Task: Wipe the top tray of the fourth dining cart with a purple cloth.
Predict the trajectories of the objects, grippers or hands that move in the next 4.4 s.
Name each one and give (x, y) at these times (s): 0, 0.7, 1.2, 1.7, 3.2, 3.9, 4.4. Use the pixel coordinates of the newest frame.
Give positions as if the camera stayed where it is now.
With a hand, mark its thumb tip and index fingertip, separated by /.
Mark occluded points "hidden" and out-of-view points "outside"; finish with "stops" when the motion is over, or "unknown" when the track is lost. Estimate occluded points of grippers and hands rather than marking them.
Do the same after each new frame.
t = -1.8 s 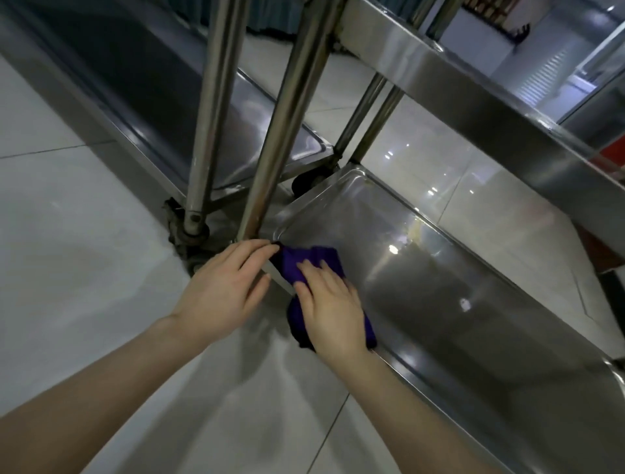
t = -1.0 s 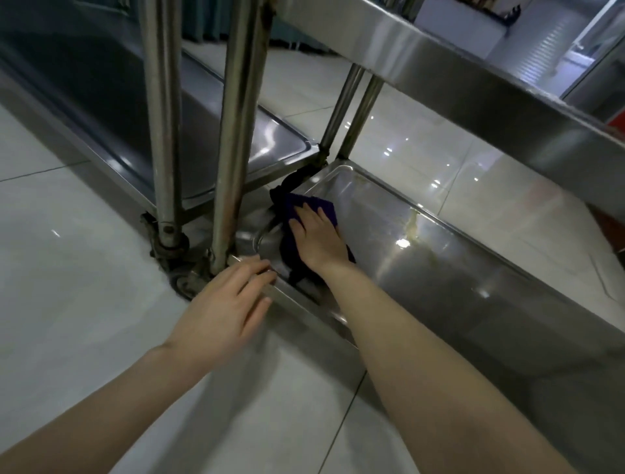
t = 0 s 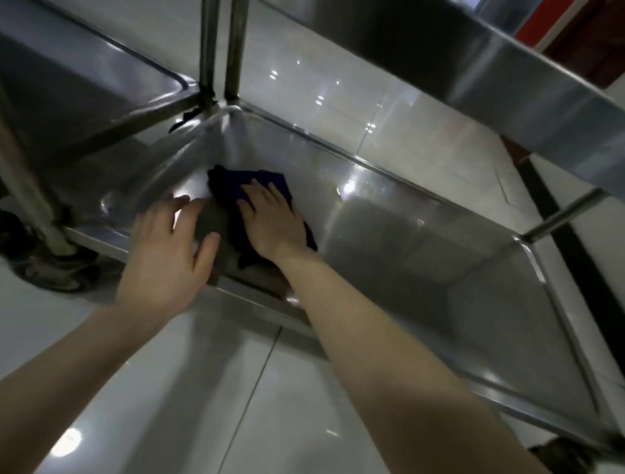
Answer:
purple cloth: (260, 213) (332, 265) (500, 317) (551, 340) hidden hidden hidden
left hand: (207, 234)/(196, 210) (333, 283)/(325, 253) (420, 341)/(405, 318) (415, 341)/(406, 316) unknown
right hand: (244, 200)/(245, 183) (324, 258)/(316, 237) (490, 300)/(490, 286) (543, 323)/(541, 313) unknown

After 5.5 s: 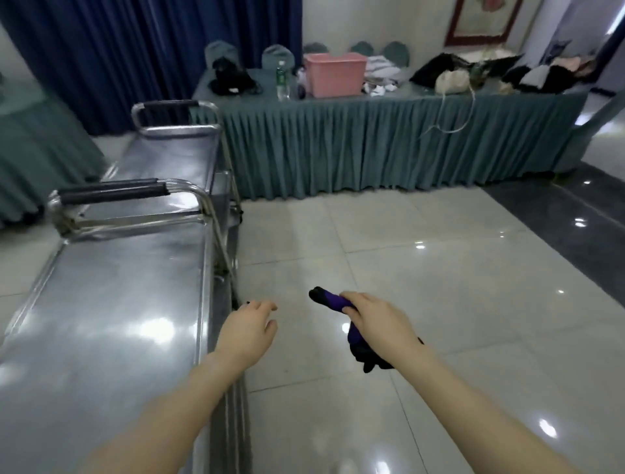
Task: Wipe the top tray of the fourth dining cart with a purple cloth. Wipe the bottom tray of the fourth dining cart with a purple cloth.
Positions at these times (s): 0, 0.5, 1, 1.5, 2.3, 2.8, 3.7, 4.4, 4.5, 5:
purple cloth: (361, 329) (333, 235) (290, 217) (282, 298) (256, 444) outside outside outside (237, 473) (240, 454)
left hand: (273, 317)/(275, 306) (262, 252)/(257, 244) (244, 260)/(233, 257) (270, 372)/(255, 374) outside outside outside outside outside outside
right hand: (347, 304)/(340, 297) (317, 221)/(308, 222) (273, 216)/(264, 220) (268, 306)/(259, 312) (266, 450)/(253, 460) outside outside outside outside (241, 463)/outside

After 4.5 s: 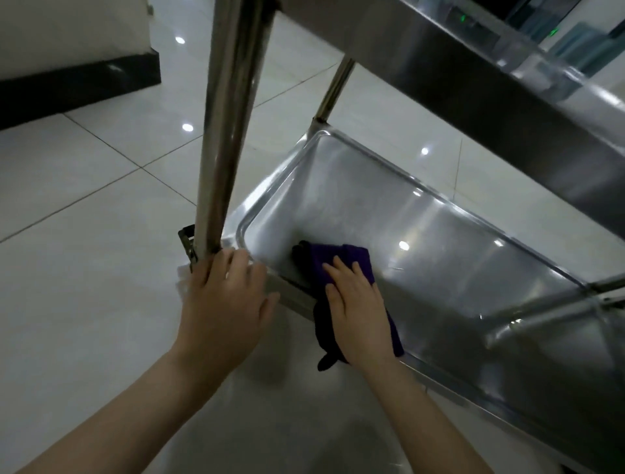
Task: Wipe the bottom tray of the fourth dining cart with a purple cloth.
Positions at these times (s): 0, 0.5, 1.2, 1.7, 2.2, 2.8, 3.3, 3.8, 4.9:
purple cloth: (348, 298) (375, 322) (419, 333) (444, 360) (465, 350) (468, 357) (499, 319) (533, 346) (580, 403)
left hand: (266, 288)/(250, 279) (324, 301)/(315, 291) (367, 316)/(368, 284) (400, 314)/(391, 280) (430, 337)/(426, 305) (428, 344)/(424, 311) (436, 342)/(407, 314) (511, 367)/(503, 335) (567, 412)/(567, 378)
right hand: (331, 282)/(324, 261) (359, 314)/(352, 290) (404, 317)/(402, 293) (428, 352)/(423, 326) (455, 338)/(452, 314) (458, 347)/(458, 321) (489, 305)/(486, 287) (530, 332)/(524, 313) (578, 387)/(577, 366)

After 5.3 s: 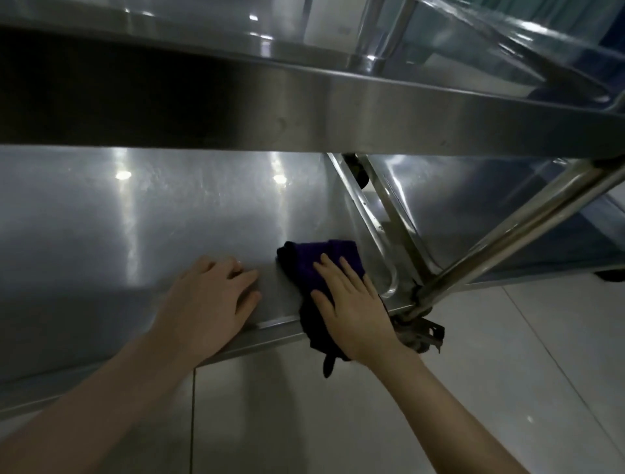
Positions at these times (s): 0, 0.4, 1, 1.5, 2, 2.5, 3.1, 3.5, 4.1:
purple cloth: (332, 295) (340, 228) (349, 209) (284, 229) (346, 216) (350, 221) (374, 268) (251, 322) (184, 349)
left hand: (259, 287)/(257, 271) (255, 291)/(253, 278) (269, 295)/(273, 266) (203, 276)/(203, 255) (187, 282)/(203, 263) (170, 282)/(184, 259) (191, 303)/(205, 278) (103, 340)/(101, 293) outside
right hand: (315, 288)/(316, 259) (326, 219)/(330, 201) (333, 198)/(341, 183) (264, 219)/(272, 199) (327, 206)/(340, 193) (333, 208)/(342, 194) (358, 256)/(361, 236) (229, 337)/(234, 310) (164, 374)/(175, 342)

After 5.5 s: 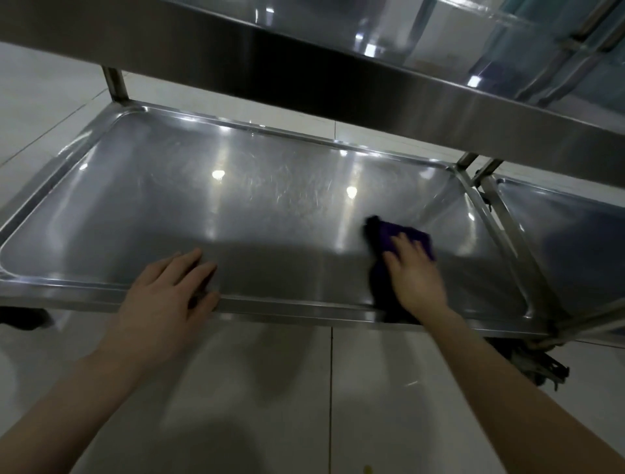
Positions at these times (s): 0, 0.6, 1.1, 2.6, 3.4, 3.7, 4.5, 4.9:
purple cloth: (400, 266) (327, 231) (261, 202) (124, 169) (82, 230) (163, 278) (347, 271) (243, 213)
left hand: (216, 291)/(206, 273) (215, 291)/(208, 268) (213, 295)/(210, 272) (31, 202)/(23, 174) (9, 198)/(17, 167) (43, 218)/(62, 194) (77, 229)/(73, 200) (90, 240)/(86, 221)
right hand: (391, 255)/(397, 238) (316, 218)/(317, 202) (242, 192)/(248, 176) (94, 157)/(103, 142) (49, 221)/(34, 201) (161, 278)/(149, 254) (333, 258)/(346, 238) (222, 206)/(227, 186)

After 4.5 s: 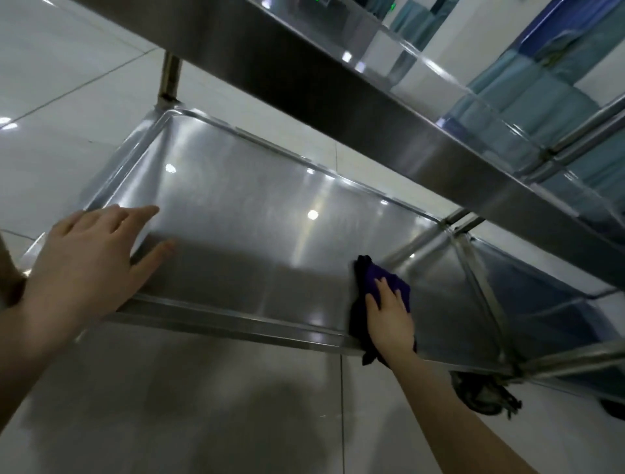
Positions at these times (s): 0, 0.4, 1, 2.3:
purple cloth: (381, 308) (292, 241) (380, 343) hidden
left hand: (163, 242)/(148, 208) (178, 256)/(160, 231) (339, 316)/(327, 285) unknown
right hand: (371, 295)/(379, 278) (279, 232)/(279, 212) (369, 349)/(364, 325) unknown

